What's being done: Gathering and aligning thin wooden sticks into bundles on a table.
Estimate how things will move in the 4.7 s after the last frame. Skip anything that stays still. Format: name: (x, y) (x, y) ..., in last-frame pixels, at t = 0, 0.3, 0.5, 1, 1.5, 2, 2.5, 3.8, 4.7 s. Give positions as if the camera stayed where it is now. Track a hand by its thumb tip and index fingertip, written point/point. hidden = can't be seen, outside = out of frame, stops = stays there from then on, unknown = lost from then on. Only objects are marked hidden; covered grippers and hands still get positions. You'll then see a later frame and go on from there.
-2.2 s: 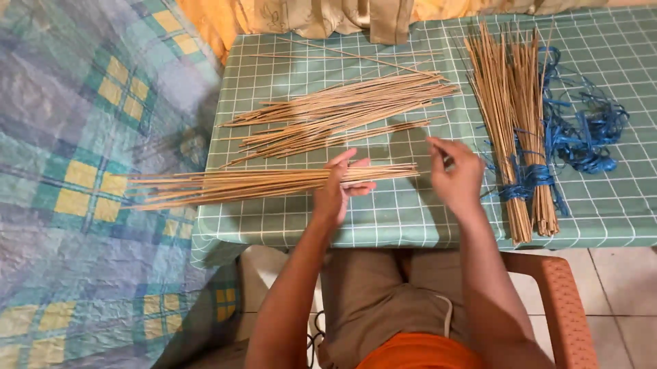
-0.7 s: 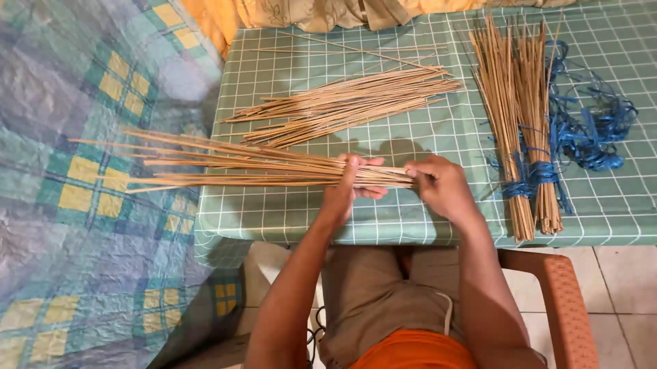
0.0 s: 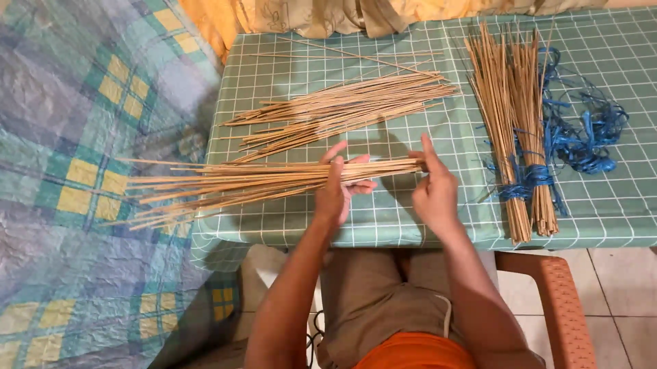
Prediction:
small bunch of thin wooden sticks: hidden hidden hidden (342, 124) (388, 110) (365, 158) hidden hidden hidden
left hand: (339, 157)/(341, 140) (337, 158)/(344, 146) (337, 155)/(343, 144) (336, 155)/(343, 147) (343, 157)/(347, 145) (354, 163)/(353, 150) (363, 168)/(368, 161) (335, 156)/(338, 148) (339, 158)/(343, 152)
right hand: (429, 181)/(424, 135) (422, 184)/(417, 133) (417, 165)/(406, 129) (405, 119)/(403, 110) (428, 107)/(424, 106) (408, 157)/(400, 161) (409, 169)/(402, 175) (415, 170)/(424, 141) (422, 168)/(455, 130)

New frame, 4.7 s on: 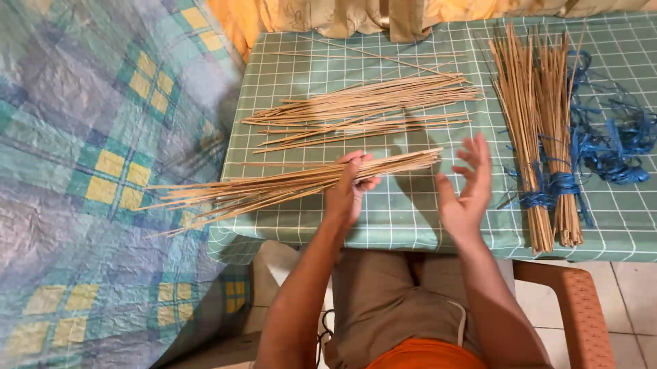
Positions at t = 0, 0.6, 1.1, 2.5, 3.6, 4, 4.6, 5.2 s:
untied bundle of thin wooden sticks: (300, 181) (300, 182) (302, 182) (300, 180) (291, 183) (290, 183) (286, 181) (290, 186)
small bunch of thin wooden sticks: hidden (362, 126) (362, 126) (370, 129) (435, 113) (371, 159) hidden hidden
right hand: (441, 173)/(478, 135) (468, 160)/(492, 135) (465, 159)/(491, 137) (430, 129)/(426, 118) (505, 103)/(494, 103) (436, 157)/(426, 153) (429, 156)/(430, 134) (432, 183)/(438, 145)

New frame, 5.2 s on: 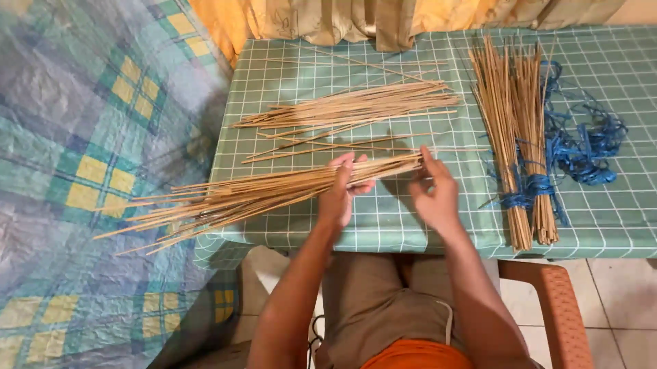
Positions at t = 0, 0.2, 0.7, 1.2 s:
left hand: (348, 161)/(352, 153) (347, 162)/(351, 154) (346, 163)/(350, 156) (364, 173)/(376, 175)
right hand: (420, 186)/(425, 149) (421, 181)/(450, 141) (413, 183)/(433, 145) (410, 170)/(407, 173)

